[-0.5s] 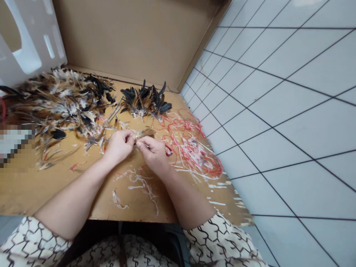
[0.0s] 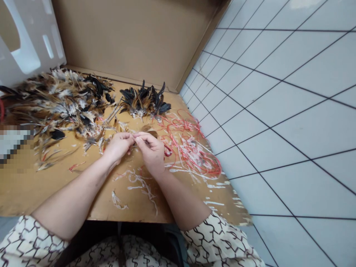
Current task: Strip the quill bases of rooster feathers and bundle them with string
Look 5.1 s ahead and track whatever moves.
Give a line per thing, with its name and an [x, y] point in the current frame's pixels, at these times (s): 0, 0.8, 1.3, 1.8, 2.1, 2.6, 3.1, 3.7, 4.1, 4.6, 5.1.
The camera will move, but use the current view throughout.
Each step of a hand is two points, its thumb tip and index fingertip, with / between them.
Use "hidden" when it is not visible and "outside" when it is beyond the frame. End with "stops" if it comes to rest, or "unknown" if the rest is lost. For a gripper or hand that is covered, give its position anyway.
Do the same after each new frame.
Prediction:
brown feather bundle: [146, 134] [144, 138] [139, 140] [140, 140] [139, 139] [138, 142] [136, 144] [136, 143] [138, 141] stops
short white string: [134, 137] [135, 144] [132, 144] [134, 148] [134, 148] [134, 151] [133, 152] [134, 151] [136, 149] stops
left hand: [137, 140]/[135, 143] [135, 149]/[138, 140] [125, 146]/[131, 138] [127, 146]/[134, 139] [129, 142]/[136, 139] [131, 145]/[142, 143] [128, 149]/[132, 151] [135, 147]/[135, 143] stops
right hand: [137, 137]/[136, 142] [133, 140]/[135, 144] [138, 139]/[138, 142] [134, 143]/[135, 147] [132, 148]/[134, 146] [133, 150]/[135, 150] [134, 150]/[136, 150] [134, 149]/[138, 147] [135, 147]/[140, 144] stops

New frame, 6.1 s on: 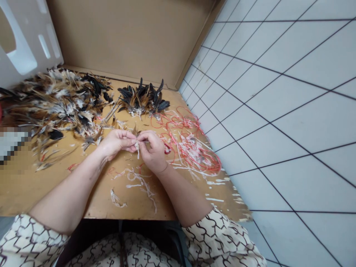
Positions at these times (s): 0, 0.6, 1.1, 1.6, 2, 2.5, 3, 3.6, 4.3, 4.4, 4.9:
brown feather bundle: [136, 138] [136, 138] [132, 143] [132, 140] [133, 140] [133, 135] [160, 102] [154, 97] stops
short white string: [137, 148] [136, 139] [133, 137] [132, 136] [131, 136] [133, 140] [150, 110] hidden hidden hidden hidden
left hand: [140, 143]/[136, 140] [131, 138]/[132, 139] [128, 135]/[127, 134] [129, 132]/[127, 132] [130, 132]/[129, 132] [131, 134]/[132, 134] [127, 132]/[128, 132] [126, 131]/[127, 130] [95, 112]/[96, 108] [93, 112]/[96, 111] [109, 144]/[110, 146]
right hand: [141, 140]/[138, 143] [141, 140]/[140, 143] [138, 143]/[139, 143] [135, 141]/[135, 144] [133, 139]/[134, 144] [131, 138]/[135, 143] [150, 111]/[151, 112] [144, 109]/[142, 104] [118, 146]/[118, 143] [121, 144]/[121, 142] [123, 142]/[123, 141]

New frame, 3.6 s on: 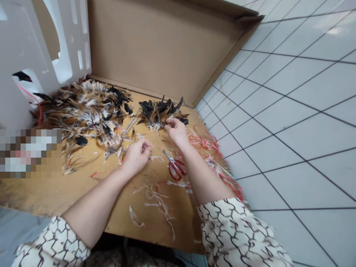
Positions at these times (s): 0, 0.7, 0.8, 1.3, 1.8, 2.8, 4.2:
small gray-brown feather bunch: hidden [136, 149] [139, 149] [140, 151] [149, 149] [152, 152] [151, 152]
left hand: [148, 148]/[150, 148] [122, 127]/[123, 123] [121, 127]/[122, 126] [129, 159]/[130, 161] [151, 158]/[144, 153] [156, 162]/[147, 160] [132, 160]/[132, 163]
right hand: [165, 127]/[163, 122] [140, 163]/[140, 160] [142, 161]/[142, 159] [145, 160]/[144, 159] [145, 159]/[145, 159] [145, 162]/[147, 166] [147, 158]/[150, 164]

